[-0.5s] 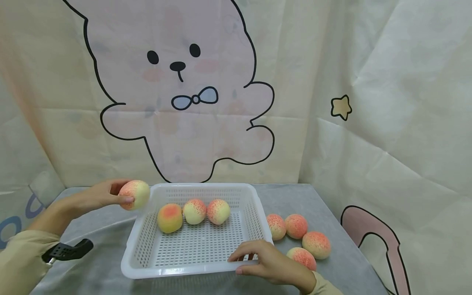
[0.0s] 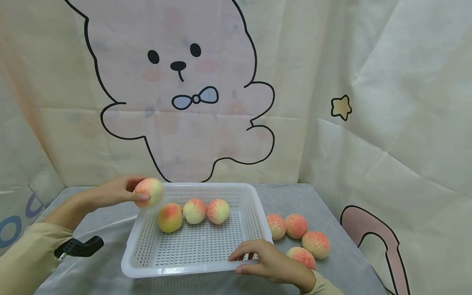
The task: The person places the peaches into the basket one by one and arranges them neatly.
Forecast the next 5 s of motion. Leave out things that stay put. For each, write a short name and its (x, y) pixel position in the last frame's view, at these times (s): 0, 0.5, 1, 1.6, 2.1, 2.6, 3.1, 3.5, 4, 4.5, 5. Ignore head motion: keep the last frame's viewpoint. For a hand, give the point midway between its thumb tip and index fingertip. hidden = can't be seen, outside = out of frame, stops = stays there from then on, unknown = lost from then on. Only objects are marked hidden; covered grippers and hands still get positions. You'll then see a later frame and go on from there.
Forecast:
pink and yellow peach: (148, 193) (162, 202) (170, 212) (171, 223) (168, 231) (164, 248) stops
left hand: (154, 194) (168, 204) (178, 213) (178, 225) (173, 235) (169, 240) (171, 233) (175, 221) (173, 210) (165, 201) (164, 203)

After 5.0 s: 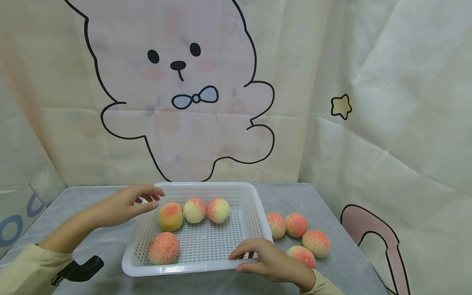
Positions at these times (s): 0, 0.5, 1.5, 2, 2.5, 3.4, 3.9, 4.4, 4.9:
left hand: (165, 202) (173, 212) (188, 262) (186, 274) stops
right hand: (235, 268) (236, 267) (247, 247) (263, 228) (282, 214) (317, 222) (321, 236) (321, 240) (324, 236)

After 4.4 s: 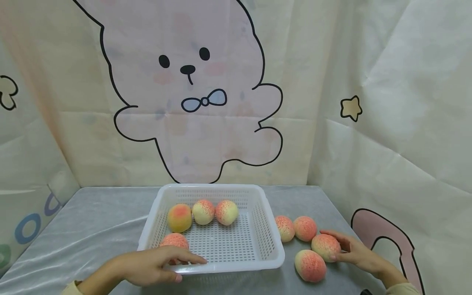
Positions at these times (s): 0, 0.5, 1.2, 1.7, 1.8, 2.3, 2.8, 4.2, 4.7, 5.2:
pink and yellow peach: (326, 248) (327, 245) (323, 229) (298, 216) (291, 216) (256, 223) (230, 222) (201, 237) stops
right hand: (331, 244) (334, 241) (331, 225) (306, 214) (298, 214) (260, 222) (229, 221) (204, 235) (209, 234) (224, 221)

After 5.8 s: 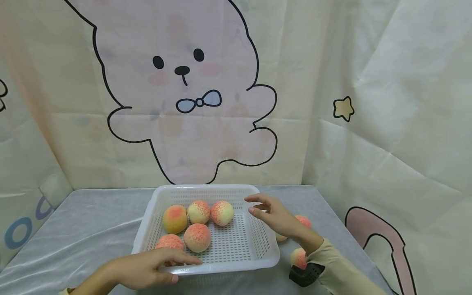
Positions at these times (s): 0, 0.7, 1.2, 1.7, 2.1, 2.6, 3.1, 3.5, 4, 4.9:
mostly pink peach: (302, 224) (302, 224) (302, 224) (302, 224) (302, 224) (302, 224) (302, 228) (302, 227) (304, 217) (285, 207)
right hand: (249, 207) (274, 202) (290, 208) (297, 211) (303, 215) (307, 220) (302, 223) (303, 223) (306, 212) (287, 205)

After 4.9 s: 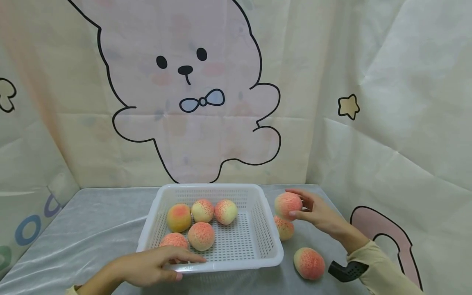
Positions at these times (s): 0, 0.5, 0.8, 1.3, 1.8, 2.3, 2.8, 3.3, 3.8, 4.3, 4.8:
mostly pink peach: (288, 206) (273, 210) (263, 212) (247, 219) (235, 226) (231, 231) (229, 235) stops
right hand: (291, 204) (275, 208) (264, 210) (247, 217) (235, 224) (229, 230) (228, 234) (229, 235) (233, 225) (256, 209) (278, 204)

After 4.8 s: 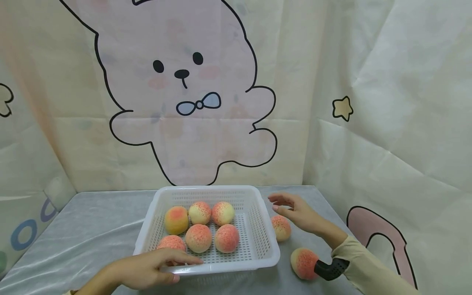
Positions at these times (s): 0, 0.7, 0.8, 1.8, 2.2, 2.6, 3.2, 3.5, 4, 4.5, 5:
pink and yellow peach: (281, 229) (281, 229) (281, 229) (279, 228) (279, 228) (279, 222) (286, 211) (286, 207) (278, 207) (267, 214) (255, 228)
right hand: (274, 204) (286, 206) (286, 208) (278, 223) (278, 224) (281, 219) (288, 209) (288, 205) (280, 205) (269, 214) (255, 227)

